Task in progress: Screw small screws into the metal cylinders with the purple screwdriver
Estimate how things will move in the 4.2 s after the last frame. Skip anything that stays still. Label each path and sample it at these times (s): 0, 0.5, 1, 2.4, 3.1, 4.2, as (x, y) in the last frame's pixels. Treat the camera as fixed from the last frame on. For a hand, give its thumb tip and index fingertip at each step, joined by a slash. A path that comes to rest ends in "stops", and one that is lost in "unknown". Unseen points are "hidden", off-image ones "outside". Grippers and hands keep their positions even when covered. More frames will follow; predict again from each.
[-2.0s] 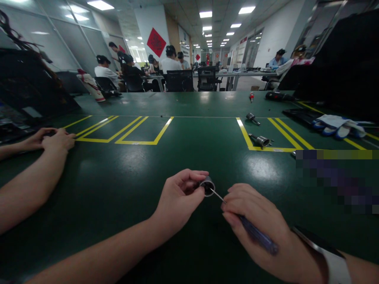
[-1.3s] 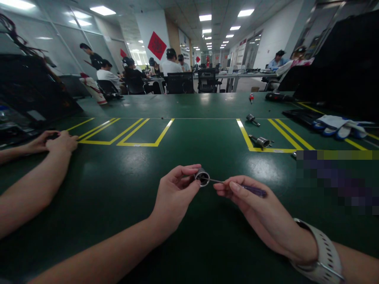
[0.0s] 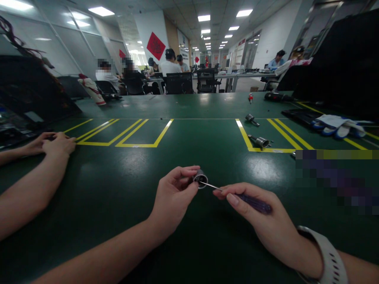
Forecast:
purple screwdriver: (242, 198) (242, 200) (242, 200) (240, 187) (214, 149) (215, 157)
metal cylinder: (200, 179) (200, 180) (200, 180) (190, 164) (191, 147) (195, 155)
left hand: (201, 182)/(198, 176) (200, 183)/(198, 177) (201, 183)/(199, 178) (197, 170)/(193, 155) (199, 153)/(194, 144) (201, 156)/(198, 158)
right hand: (227, 198)/(218, 195) (227, 201)/(217, 198) (227, 199)/(217, 196) (228, 188)/(220, 186) (216, 144)/(213, 148) (213, 155)/(209, 159)

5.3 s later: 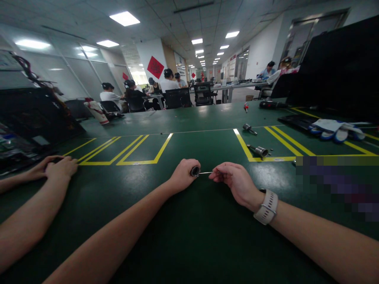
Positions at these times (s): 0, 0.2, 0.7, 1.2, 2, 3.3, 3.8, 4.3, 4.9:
right hand: (217, 167)/(215, 171) (218, 167)/(216, 170) (214, 167)/(209, 169) (211, 172)/(205, 172) (209, 173)/(205, 176) (211, 170)/(207, 173) (214, 167)/(210, 170) (213, 168)/(210, 171) (215, 169)/(214, 172)

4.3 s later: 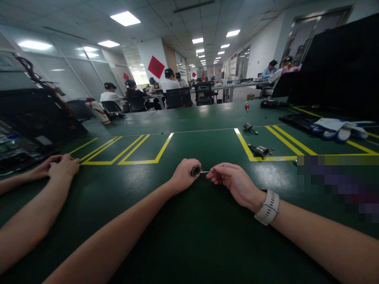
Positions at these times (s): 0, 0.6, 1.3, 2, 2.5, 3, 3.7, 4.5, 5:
purple screwdriver: (212, 172) (214, 172) (216, 179) (213, 171) (211, 171) (211, 172) (212, 172) (218, 166) (224, 162)
right hand: (214, 168)/(211, 171) (216, 168)/(214, 171) (210, 178)/(205, 179) (214, 170)/(210, 174) (216, 167)/(212, 171) (214, 169)/(211, 174) (214, 169)/(212, 174) (223, 162)/(222, 166) (226, 159)/(226, 161)

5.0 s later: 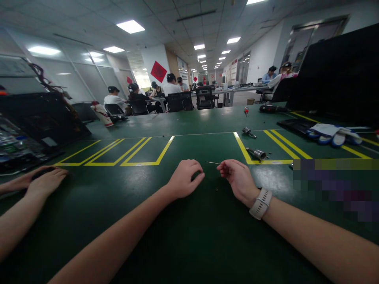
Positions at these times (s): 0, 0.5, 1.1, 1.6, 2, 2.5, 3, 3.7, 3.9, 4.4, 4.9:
purple screwdriver: (221, 165) (230, 160) (237, 155) (259, 150) (255, 154) (243, 173) (244, 165) (227, 252) (247, 225) (257, 212) (260, 248)
metal cylinder: (193, 175) (180, 177) hidden hidden hidden (162, 161) stops
metal cylinder: (258, 155) (258, 155) (258, 155) (254, 152) (255, 156) (235, 176) (224, 208) (201, 186) (198, 187) (211, 207) (211, 210)
left hand: (203, 175)/(203, 176) (215, 185)/(217, 180) (170, 162)/(173, 162) (170, 156)/(171, 154) (174, 162)/(177, 158) (216, 208)/(221, 199) (223, 222)/(225, 201) (207, 200)/(204, 184) (207, 200)/(204, 185) (216, 220)/(214, 198) (216, 221)/(215, 198)
right hand: (224, 162)/(223, 164) (233, 158)/(232, 159) (233, 151)/(232, 154) (254, 151)/(253, 148) (250, 158)/(249, 152) (238, 183)/(233, 174) (239, 169)/(235, 165) (237, 269)/(219, 265) (245, 244)/(229, 228) (245, 209)/(249, 226) (246, 248)/(249, 260)

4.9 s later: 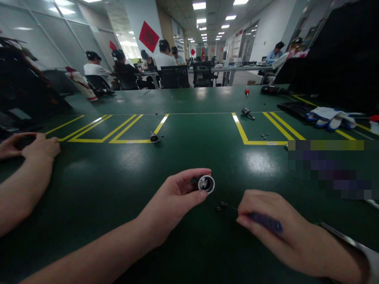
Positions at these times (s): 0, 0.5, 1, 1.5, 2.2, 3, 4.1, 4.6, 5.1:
purple screwdriver: (253, 216) (254, 179) (257, 235) (254, 238) (260, 184) (253, 217) (254, 243) stops
metal cylinder: (205, 184) (208, 188) (211, 191) (209, 193) (205, 188) (207, 182) (212, 198) stops
small screw: (226, 207) (219, 195) hidden hidden hidden hidden hidden hidden hidden
small screw: (223, 204) (223, 204) (223, 204) (223, 204) (223, 204) (221, 191) hidden hidden hidden
left hand: (212, 194)/(211, 172) (214, 195)/(214, 176) (217, 196)/(217, 182) (214, 193)/(217, 182) (213, 187)/(215, 177) (213, 190)/(211, 171) (216, 194)/(221, 184) stops
right hand: (240, 217)/(242, 227) (254, 169)/(251, 182) (243, 237)/(226, 235) (239, 242)/(224, 239) (253, 179)/(251, 197) (245, 218)/(239, 223) (242, 236)/(237, 239) (243, 235)/(236, 238) (245, 234)/(238, 241)

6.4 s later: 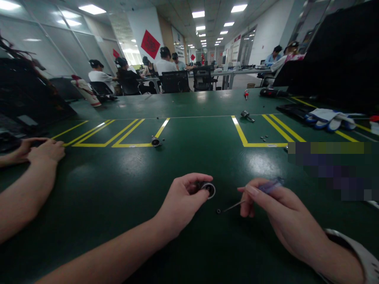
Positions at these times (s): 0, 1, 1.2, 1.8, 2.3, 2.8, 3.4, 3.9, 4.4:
purple screwdriver: (256, 193) (255, 233) (259, 233) (254, 234) (251, 238) (254, 230) (227, 140) (211, 143) (209, 145)
metal cylinder: (208, 190) (206, 185) (209, 189) (212, 197) (212, 197) (206, 188) (192, 138) (189, 137) (192, 141)
small screw: (219, 211) (216, 202) (213, 190) hidden hidden hidden hidden hidden hidden
left hand: (211, 192)/(214, 179) (205, 186)/(207, 175) (211, 189)/(211, 178) (213, 195)/(214, 186) (214, 196)/(216, 187) (208, 187)/(210, 179) (197, 143)/(193, 137) (198, 140)/(193, 140) (198, 141)/(195, 143)
right hand: (249, 192)/(246, 208) (244, 232)/(239, 238) (248, 230)/(239, 229) (242, 234)/(232, 228) (241, 232)/(235, 236) (242, 228)/(231, 224) (221, 133)/(219, 141) (206, 140)/(205, 143) (201, 143)/(200, 147)

